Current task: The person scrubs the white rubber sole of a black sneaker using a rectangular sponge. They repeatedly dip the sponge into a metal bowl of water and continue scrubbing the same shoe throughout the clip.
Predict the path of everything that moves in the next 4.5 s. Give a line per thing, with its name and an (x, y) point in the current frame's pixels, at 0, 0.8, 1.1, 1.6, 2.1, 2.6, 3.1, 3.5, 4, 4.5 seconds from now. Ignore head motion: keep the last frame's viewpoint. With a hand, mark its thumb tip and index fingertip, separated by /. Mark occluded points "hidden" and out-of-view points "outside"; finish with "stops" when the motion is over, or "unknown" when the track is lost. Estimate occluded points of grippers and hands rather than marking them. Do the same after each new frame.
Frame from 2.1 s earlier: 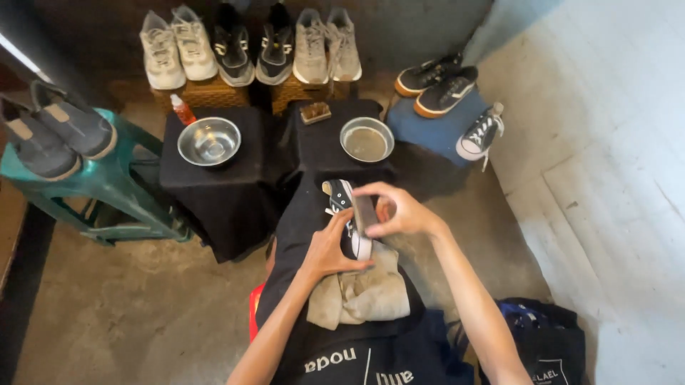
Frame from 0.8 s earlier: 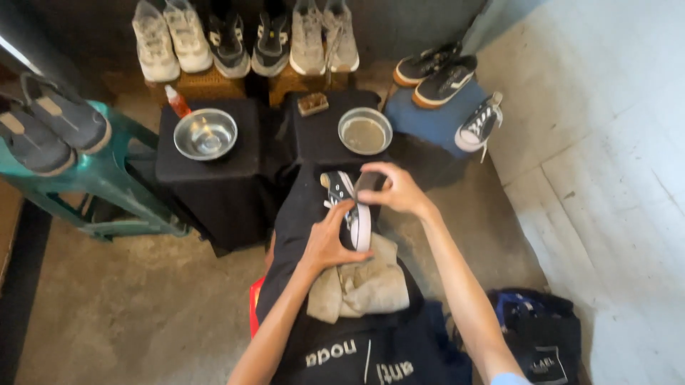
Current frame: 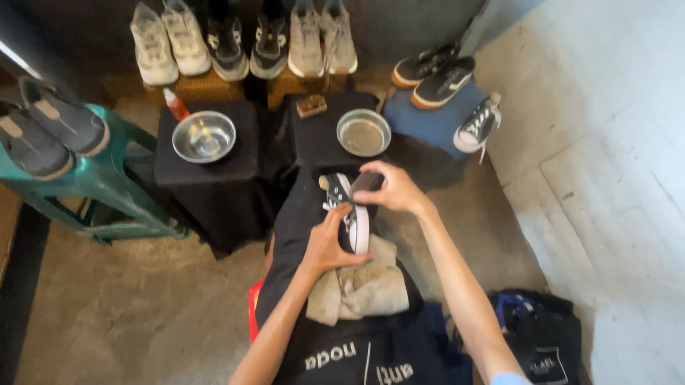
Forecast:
black sneaker with white sole: (348, 213) (349, 211) (346, 206) (346, 206) (347, 205) (347, 204) (349, 199) (349, 195) stops
dark rectangular sponge: (366, 186) (365, 189) (365, 195) (368, 189) (369, 186) (366, 204) (367, 194) (372, 181) (364, 196) (359, 206)
left hand: (371, 260)/(352, 209) (372, 257)/(352, 207) (370, 249)/(350, 201) (368, 252)/(352, 198) (370, 246)/(354, 194) (374, 245)/(361, 193) (375, 231)/(364, 183) (373, 223)/(360, 176) stops
right hand: (355, 200)/(361, 171) (357, 201)/(360, 173) (362, 212)/(360, 178) (362, 202)/(368, 171) (363, 203)/(368, 167) (363, 228)/(358, 181) (365, 220)/(360, 171) (367, 208)/(368, 158) (362, 226)/(354, 173) (362, 239)/(347, 183)

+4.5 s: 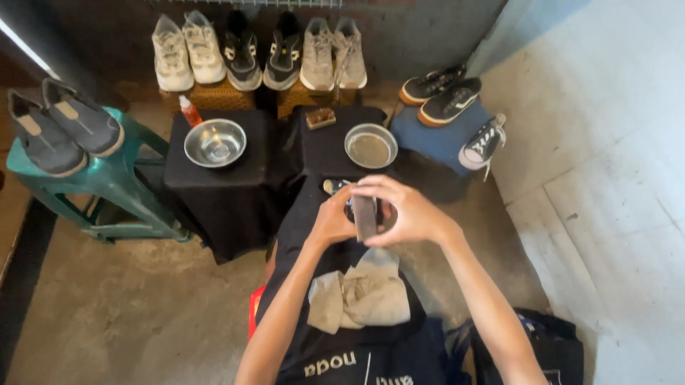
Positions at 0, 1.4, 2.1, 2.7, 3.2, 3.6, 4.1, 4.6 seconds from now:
black sneaker with white sole: (350, 204) (353, 209) (362, 210) (360, 214) stops
dark rectangular sponge: (365, 216) (370, 212) (382, 181) (379, 187) (378, 187) (372, 197) (374, 187) (377, 182)
left hand: (378, 231)/(369, 187) (379, 241)/(371, 197) (383, 246)/(365, 188) (382, 254)/(353, 184) (379, 256)/(356, 186) (378, 259)/(351, 186) (377, 256)/(346, 184) (379, 256)/(345, 184)
right hand: (366, 248)/(354, 193) (372, 242)/(360, 194) (370, 204)/(377, 162) (371, 204)/(378, 172) (370, 200)/(374, 173) (371, 212)/(366, 184) (362, 197)/(371, 174) (364, 195)/(383, 163)

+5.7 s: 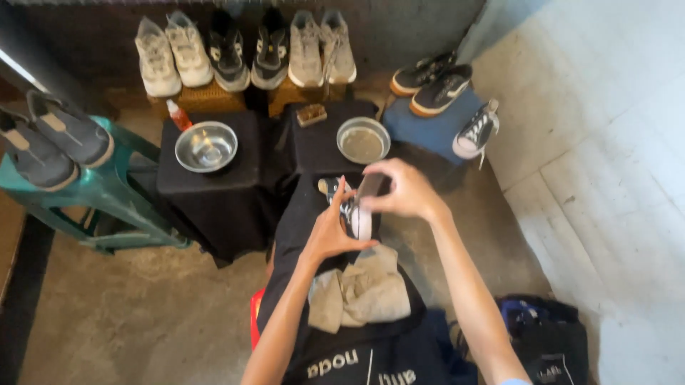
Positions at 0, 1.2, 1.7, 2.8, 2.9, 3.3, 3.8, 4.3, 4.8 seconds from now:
black sneaker with white sole: (352, 211) (347, 198) (346, 196) (351, 199) (352, 200) (352, 202) (349, 204) (352, 207) (353, 209)
left hand: (374, 248)/(340, 176) (374, 223)/(362, 176) (370, 219)/(358, 172) (377, 225)/(365, 187) (377, 226)/(364, 189) (378, 229)/(366, 191) (376, 237)/(361, 181) (374, 245)/(354, 179) (374, 249)/(345, 177)
right hand: (360, 206)/(364, 171) (358, 211)/(359, 162) (357, 217)/(356, 163) (358, 203)/(355, 160) (362, 196)/(360, 158) (358, 205)/(358, 166) (367, 218)/(358, 178) (371, 215)/(368, 171) (364, 194)/(367, 167)

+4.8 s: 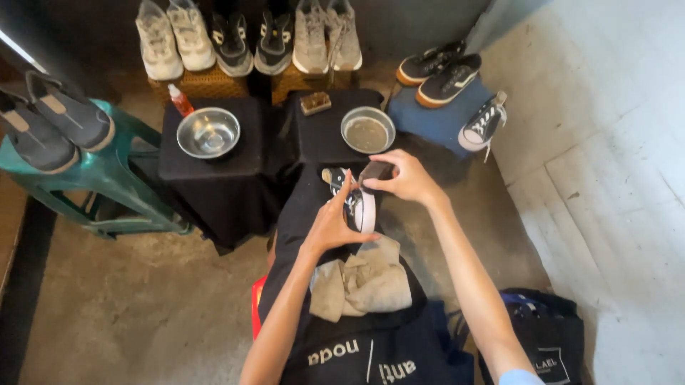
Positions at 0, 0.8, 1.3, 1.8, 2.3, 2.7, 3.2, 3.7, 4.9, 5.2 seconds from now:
black sneaker with white sole: (355, 202) (356, 205) (354, 205) (354, 201) (354, 194) (349, 190) (351, 186) (352, 184) (353, 188) (352, 191)
dark rectangular sponge: (375, 173) (369, 179) (365, 186) (369, 175) (376, 172) (367, 191) (369, 194) (369, 189) (374, 176) (369, 188)
left hand: (377, 242)/(348, 170) (378, 246)/(344, 171) (376, 245)/(344, 170) (374, 239)/(340, 164) (377, 225)/(366, 172) (373, 216)/(365, 171) (377, 207)/(370, 164) (368, 198)/(366, 163) (377, 216)/(371, 173) (379, 216)/(370, 175)
right hand: (367, 186)/(371, 159) (357, 192)/(362, 167) (362, 205)/(357, 174) (358, 191)/(364, 160) (364, 196)/(371, 150) (361, 226)/(361, 165) (357, 223)/(373, 168) (354, 222)/(375, 167) (364, 206)/(371, 147) (361, 219)/(360, 161)

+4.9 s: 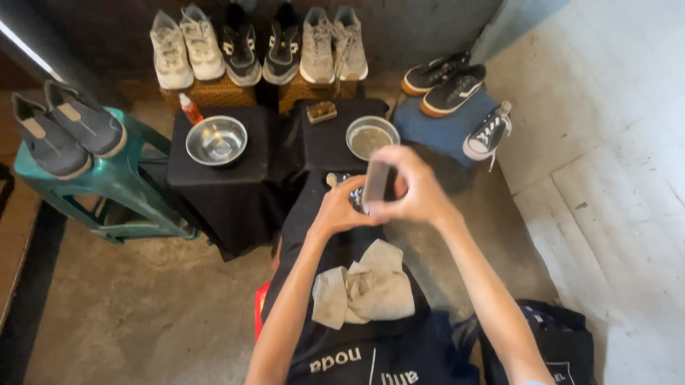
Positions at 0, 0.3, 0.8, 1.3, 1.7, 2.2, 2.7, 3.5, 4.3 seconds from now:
black sneaker with white sole: (358, 196) (356, 198) (359, 199) (358, 197) (354, 197) (356, 197) (361, 199) (361, 203) (357, 211)
dark rectangular sponge: (378, 184) (373, 196) (380, 181) (380, 182) (370, 204) (375, 199) (393, 182) (387, 185) (376, 206)
left hand: (381, 223)/(375, 181) (383, 223)/(374, 182) (385, 225)/(375, 185) (382, 222)/(376, 181) (381, 221)/(377, 182) (380, 223)/(374, 176) (383, 229)/(376, 176) (384, 235)/(377, 180) (377, 248)/(365, 184)
right hand: (368, 213)/(376, 155) (365, 226)/(365, 169) (368, 207)/(375, 155) (369, 215)/(377, 157) (369, 240)/(368, 177) (365, 233)/(382, 176) (376, 206)/(401, 162) (379, 212)/(387, 160) (373, 228)/(372, 183)

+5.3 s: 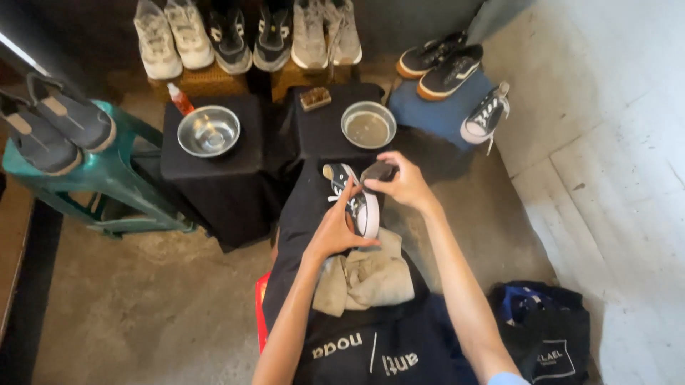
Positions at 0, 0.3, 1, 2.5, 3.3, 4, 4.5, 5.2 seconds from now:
black sneaker with white sole: (358, 202) (356, 203) (355, 204) (357, 181) (353, 177) (355, 168) stops
dark rectangular sponge: (376, 173) (375, 173) (374, 176) (371, 159) (370, 151) (369, 144) (367, 152) (366, 135)
left hand: (375, 245)/(349, 177) (374, 247)/(345, 176) (373, 251)/(345, 181) (383, 198)/(371, 163) (375, 189)/(362, 156) (370, 179)/(357, 144) (372, 175)/(362, 137) (370, 170)/(355, 135)
right hand: (366, 186)/(380, 159) (361, 186)/(377, 160) (364, 190)/(376, 164) (364, 186)/(374, 132) (364, 185)/(371, 118) (363, 184)/(362, 123) (371, 189)/(361, 133) (364, 173)/(361, 114)

